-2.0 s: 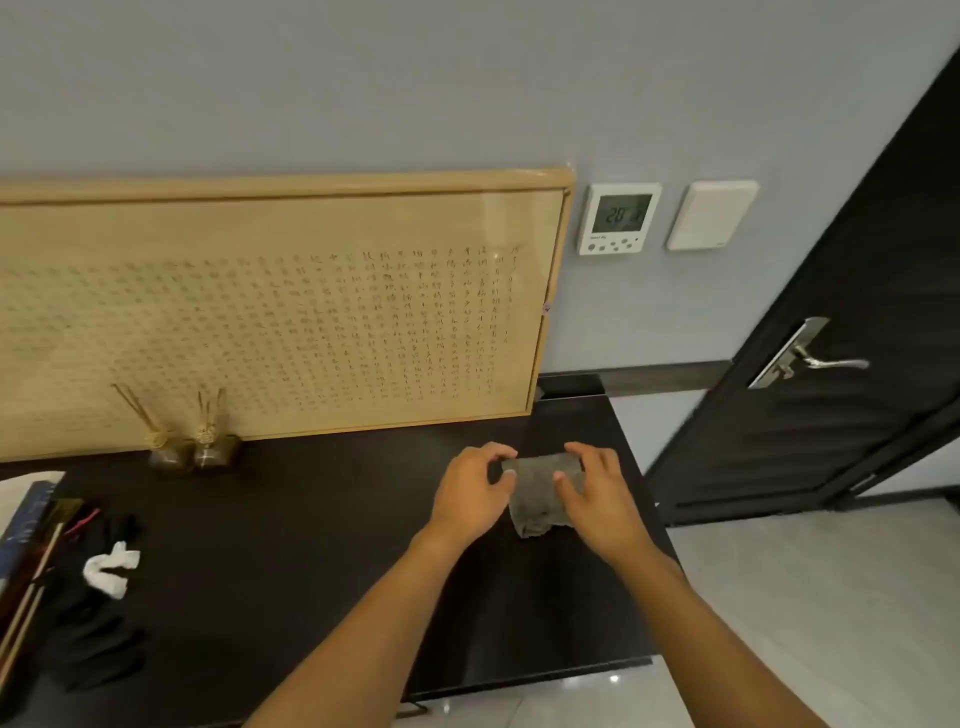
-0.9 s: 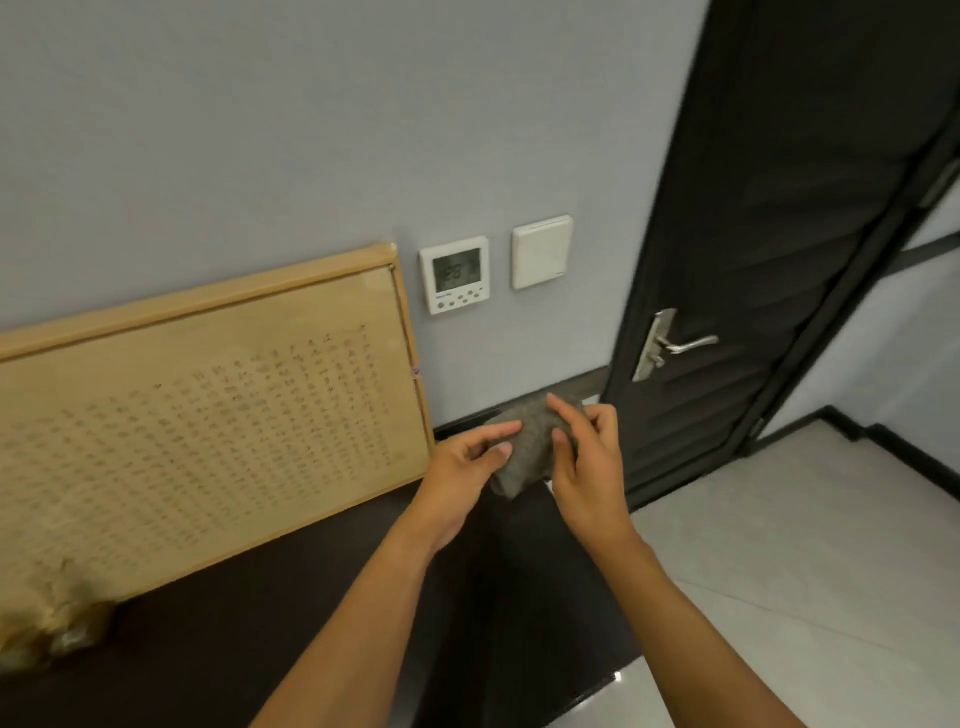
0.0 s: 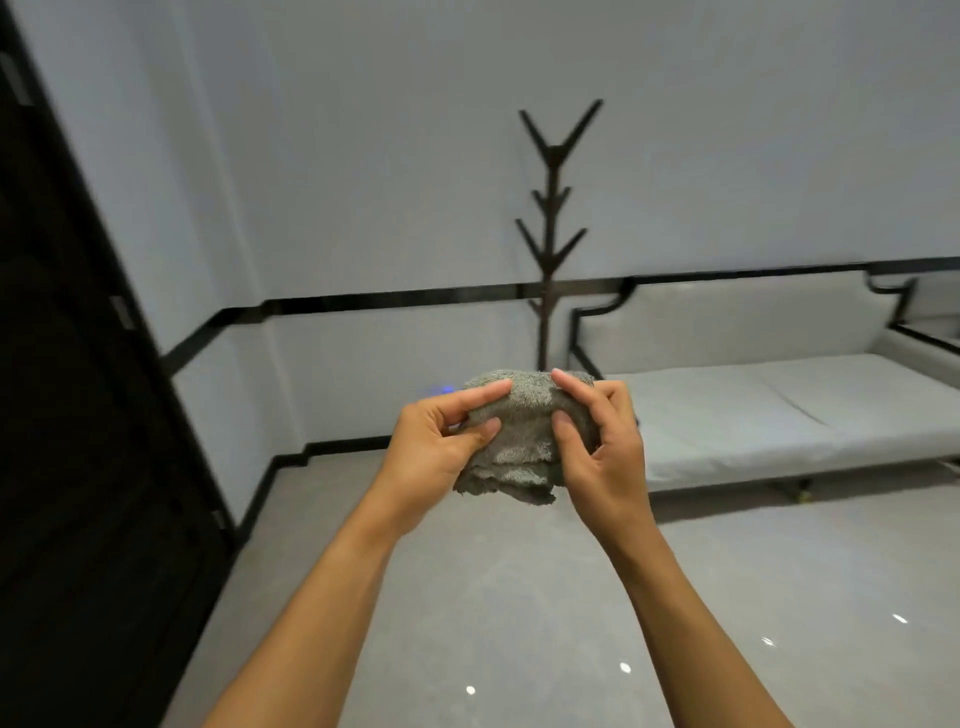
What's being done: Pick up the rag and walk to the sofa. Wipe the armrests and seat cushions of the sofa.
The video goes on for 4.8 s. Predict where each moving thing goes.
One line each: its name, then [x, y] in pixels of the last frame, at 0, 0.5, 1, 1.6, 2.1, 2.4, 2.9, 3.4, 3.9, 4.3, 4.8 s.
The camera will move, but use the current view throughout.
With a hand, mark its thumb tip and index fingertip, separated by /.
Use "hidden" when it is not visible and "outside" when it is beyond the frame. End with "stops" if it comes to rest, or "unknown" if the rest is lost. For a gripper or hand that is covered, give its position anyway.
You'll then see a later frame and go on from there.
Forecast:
gray cleaning rag: [521, 435] [822, 400] [809, 322] [814, 290] [767, 283] [719, 281] [668, 291] [627, 336] [596, 358] [585, 358] [581, 355]
left hand: [498, 427]/[509, 387] [777, 390]/[808, 352] [775, 325]/[802, 294] [792, 291]/[805, 269] [753, 285]/[756, 263] [708, 284]/[709, 265] [659, 298]/[658, 284] [621, 342]/[621, 333] [590, 360]/[586, 352] [584, 365]/[579, 362] [583, 363]/[578, 360]
right hand: [556, 416]/[552, 374] [863, 385]/[866, 353] [838, 312]/[840, 288] [830, 285]/[833, 267] [777, 279]/[775, 264] [729, 277]/[727, 263] [672, 290]/[664, 279] [631, 334]/[623, 327] [598, 358]/[594, 352] [586, 358]/[582, 355] [581, 354]/[579, 350]

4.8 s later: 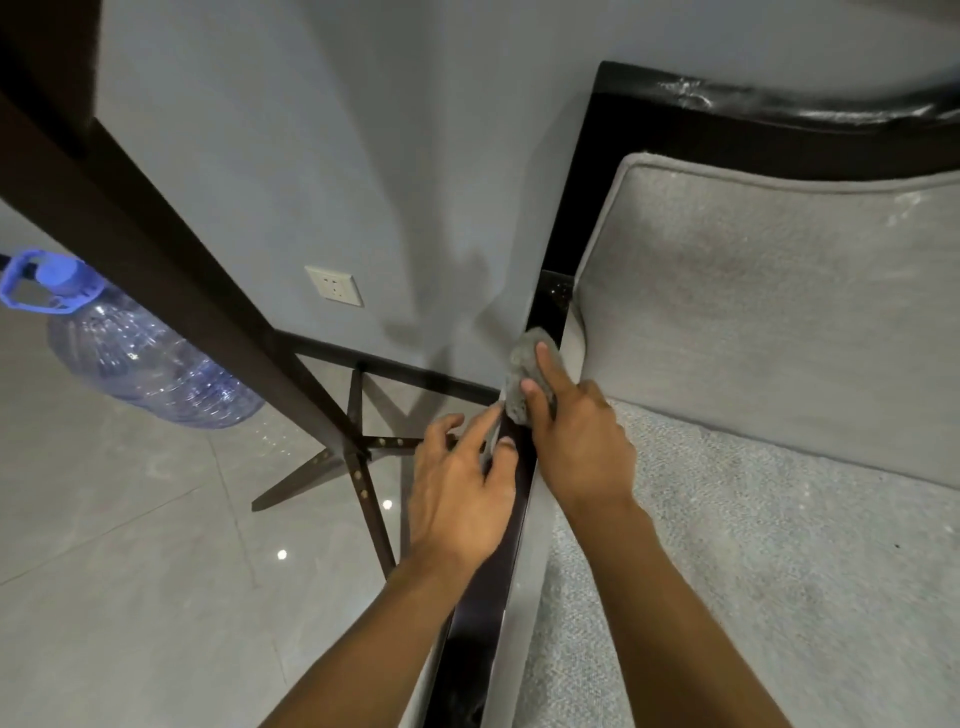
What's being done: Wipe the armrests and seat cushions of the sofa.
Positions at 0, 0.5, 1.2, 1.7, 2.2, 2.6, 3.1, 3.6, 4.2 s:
gray cleaning rag: [533, 375] [537, 349] [524, 370] [490, 546] outside outside outside outside outside
left hand: [504, 437]/[501, 395] [518, 414]/[503, 376] [491, 416]/[501, 391] [466, 496]/[489, 463] [441, 589]/[467, 545] [421, 681]/[450, 630] outside outside outside
right hand: [529, 378]/[544, 338] [536, 350]/[552, 313] [521, 374]/[528, 336] [485, 554]/[486, 491] outside/[442, 705] outside/[444, 692] outside outside outside

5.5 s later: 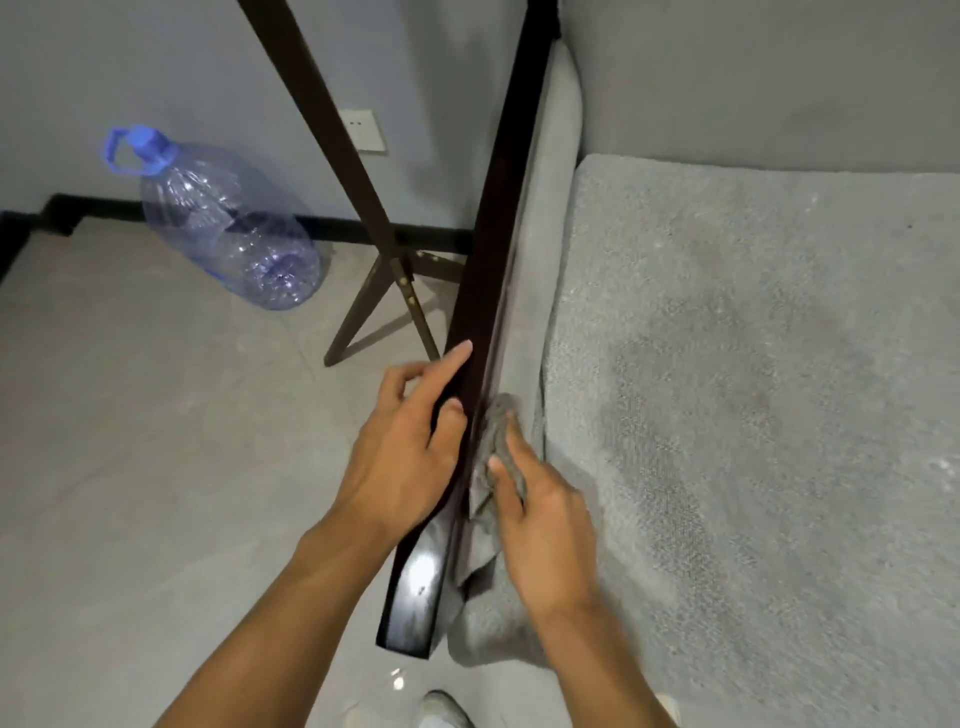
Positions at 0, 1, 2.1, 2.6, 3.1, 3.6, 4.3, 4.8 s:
gray cleaning rag: [495, 473] [422, 630] [529, 297] [526, 305] [530, 327] [526, 255] [527, 312] [531, 389]
left hand: [450, 396]/[462, 338] [484, 375]/[474, 316] [513, 324]/[530, 245] [515, 319]/[508, 232] [520, 316]/[512, 232] [511, 318]/[510, 232] [513, 313]/[510, 230] [511, 314]/[503, 239]
right hand: [488, 468]/[499, 412] [414, 635]/[428, 563] [526, 284]/[520, 264] [531, 298]/[512, 279] [519, 317]/[511, 272] [524, 228]/[512, 218] [524, 299]/[513, 269] [522, 373]/[511, 331]

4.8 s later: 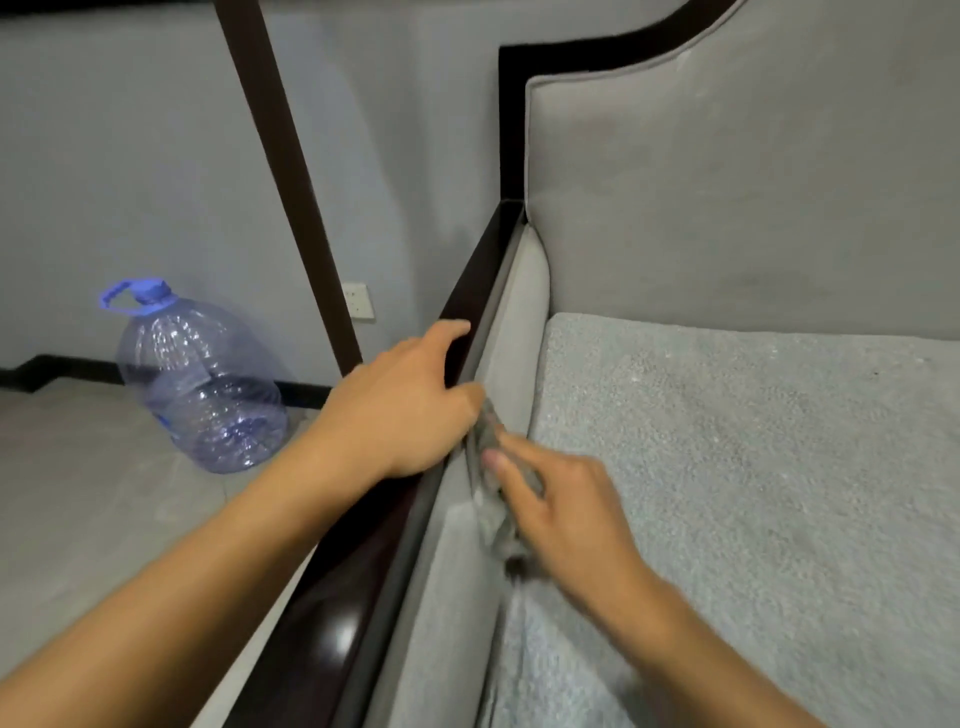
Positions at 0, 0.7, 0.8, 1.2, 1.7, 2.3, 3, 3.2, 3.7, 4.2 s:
gray cleaning rag: [501, 483] outside outside [484, 678] [506, 426] [516, 448] [527, 359] [532, 328] [535, 272] [537, 267]
left hand: [477, 380]/[471, 309] [465, 378]/[465, 315] [467, 379]/[467, 315] [473, 381]/[485, 318] [509, 362]/[512, 324] [519, 347]/[525, 321] [527, 303]/[535, 289] [531, 296]/[536, 284] [526, 299]/[536, 273] [523, 301]/[530, 277]
right hand: [489, 454]/[477, 409] outside/[399, 660] outside/[387, 725] [447, 662]/[463, 580] [504, 401]/[505, 379] [514, 419]/[518, 397] [534, 346]/[534, 325] [538, 318]/[539, 297] [540, 267]/[538, 252] [544, 266]/[541, 253]

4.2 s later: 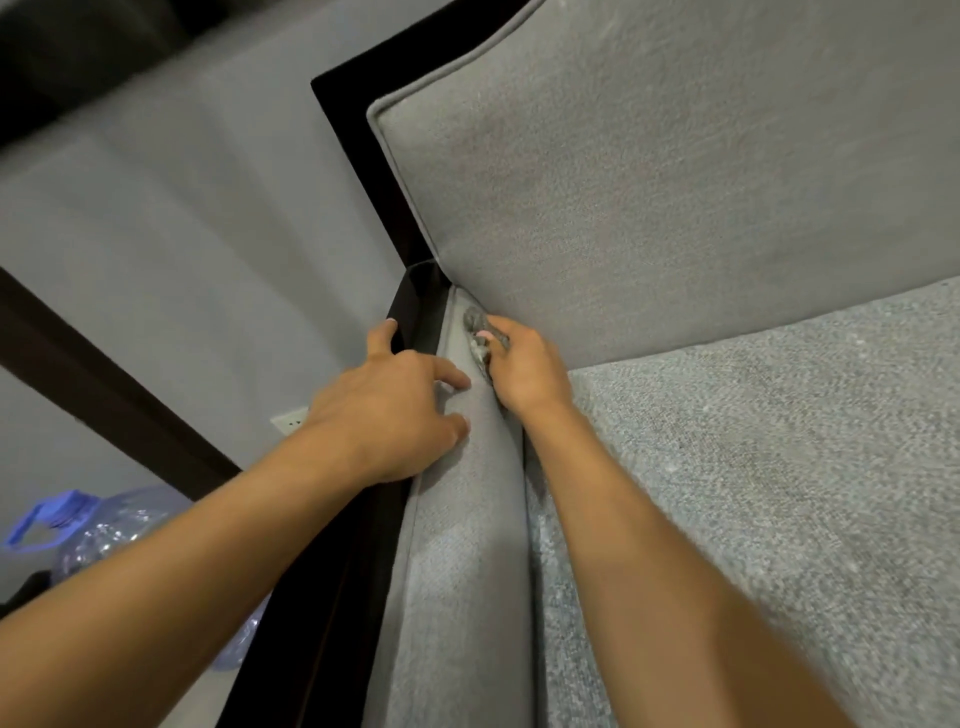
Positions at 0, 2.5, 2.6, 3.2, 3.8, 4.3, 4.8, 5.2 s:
gray cleaning rag: [482, 339] [731, 692] [758, 653] [683, 491] [629, 507] [735, 679] [588, 510] [607, 467]
left hand: [464, 419]/[466, 373] outside outside outside/[671, 695] outside/[675, 690] outside/[675, 682] outside/[663, 649] [723, 617]/[614, 525]
right hand: [490, 337]/[481, 317] [683, 661]/[664, 580] [725, 646]/[710, 597] [677, 487]/[694, 486] [611, 510]/[612, 502] [702, 694]/[718, 674] [579, 514]/[580, 491] [588, 451]/[593, 433]

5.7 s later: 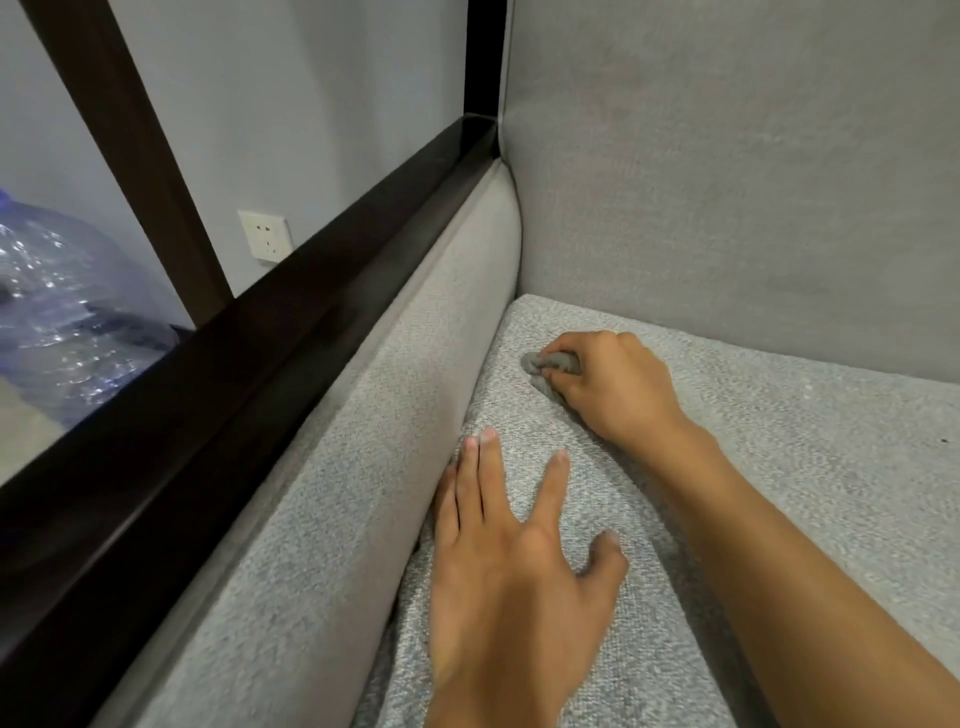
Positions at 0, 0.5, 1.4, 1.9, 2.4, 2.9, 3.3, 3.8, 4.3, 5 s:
gray cleaning rag: [549, 369] [627, 566] outside outside outside outside [417, 690] outside outside [754, 609]
left hand: [619, 526]/[566, 435] [570, 536]/[555, 461] outside outside outside outside outside outside outside outside/[730, 666]
right hand: [544, 367]/[540, 356] [619, 574]/[597, 539] outside outside outside outside [391, 688]/[410, 671] outside outside [765, 610]/[760, 599]

